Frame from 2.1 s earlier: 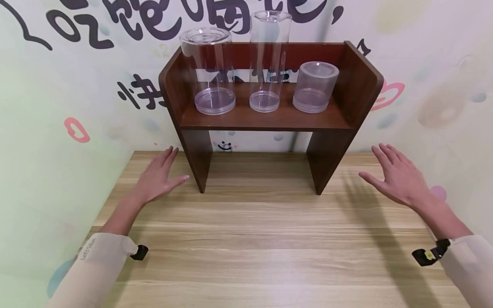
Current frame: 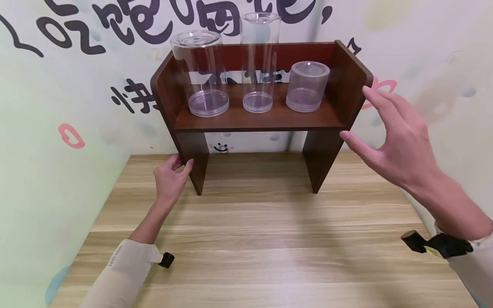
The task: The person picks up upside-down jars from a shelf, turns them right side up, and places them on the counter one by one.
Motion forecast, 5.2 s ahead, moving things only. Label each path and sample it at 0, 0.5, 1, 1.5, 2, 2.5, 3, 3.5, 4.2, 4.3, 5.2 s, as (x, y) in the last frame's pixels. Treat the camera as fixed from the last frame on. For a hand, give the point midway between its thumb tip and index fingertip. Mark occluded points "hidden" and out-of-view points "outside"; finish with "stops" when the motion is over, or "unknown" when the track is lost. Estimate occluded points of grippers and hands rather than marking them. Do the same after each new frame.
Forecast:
short frosted plastic jar: (307, 86) (307, 86) (307, 86) (306, 87) (306, 87) (305, 90) (307, 97) (314, 109) (304, 151) (301, 157) (274, 175)
left hand: (191, 158) (189, 159) (190, 159) (190, 159) (190, 160) (190, 159) (190, 159) (190, 158) (186, 157) (180, 155) (243, 178)
right hand: (351, 114) (320, 89) (306, 75) (305, 69) (304, 71) (302, 77) (306, 84) (316, 97) (310, 143) (308, 148) (284, 167)

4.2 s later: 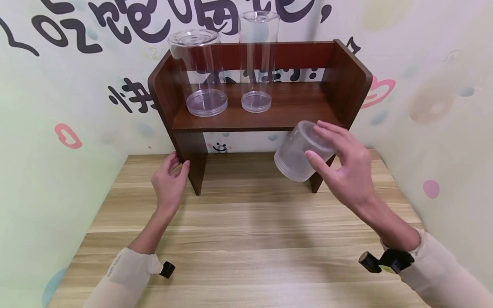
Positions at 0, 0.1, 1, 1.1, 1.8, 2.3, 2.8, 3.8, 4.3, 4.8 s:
short frosted plastic jar: (303, 151) (300, 156) (272, 175) (270, 175) (262, 179) (257, 185) (244, 189) (210, 200) (203, 206) (198, 209)
left hand: (184, 157) (179, 155) (242, 178) (246, 180) (253, 184) (249, 185) (239, 187) (209, 197) (202, 200) (196, 204)
right hand: (309, 142) (307, 148) (283, 167) (280, 168) (273, 173) (269, 184) (282, 186) (337, 152) (332, 138) (336, 137)

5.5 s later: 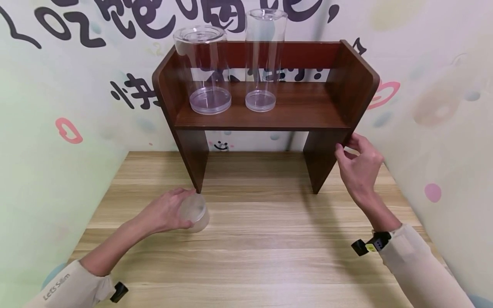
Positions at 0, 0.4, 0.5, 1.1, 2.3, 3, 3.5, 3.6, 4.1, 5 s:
large wide clear jar: (206, 70) (206, 70) (206, 70) (206, 70) (206, 70) (206, 69) (209, 70) (210, 70) (211, 75) (221, 116)
left hand: (193, 207) (199, 194) (201, 190) (203, 144) (199, 50) (201, 43) (202, 48) (203, 48) (200, 56) (198, 107)

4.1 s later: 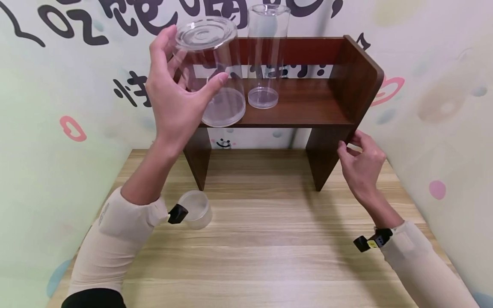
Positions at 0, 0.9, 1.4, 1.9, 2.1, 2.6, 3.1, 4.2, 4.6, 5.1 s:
large wide clear jar: (213, 72) (223, 113) (243, 140) (264, 155) (268, 158) (275, 164) (291, 167) (339, 189) (346, 193) (353, 196)
left hand: (202, 52) (201, 104) (215, 132) (234, 147) (238, 150) (245, 159) (223, 163) (186, 132) stops
right hand: (344, 135) (346, 139) (320, 162) (299, 175) (296, 176) (303, 177) (321, 171) (344, 180) (350, 184) (355, 187)

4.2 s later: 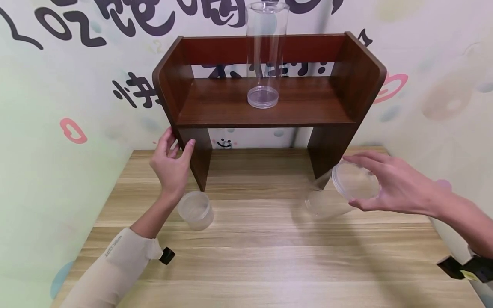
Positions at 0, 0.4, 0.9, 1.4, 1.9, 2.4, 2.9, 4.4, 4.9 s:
large wide clear jar: (340, 190) (348, 194) (355, 197) (356, 199) (358, 202) stops
right hand: (346, 180) (352, 183) (358, 187) (358, 188) (361, 185) (345, 179) (326, 140) (275, 27) (267, 27)

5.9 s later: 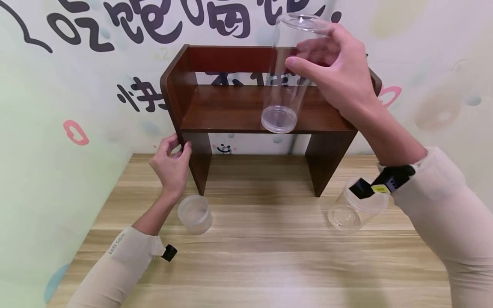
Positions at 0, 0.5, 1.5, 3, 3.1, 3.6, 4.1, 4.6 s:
tall slim clear jar: (291, 74) (309, 101) (309, 154) (283, 174) (282, 175) (275, 181) (262, 190) (247, 201)
left hand: (185, 138) (185, 138) (184, 146) (251, 188) (249, 188) (243, 187) (242, 187) (239, 189)
right hand: (296, 48) (317, 78) (321, 137) (308, 163) (308, 164) (329, 165) (348, 147) (340, 142)

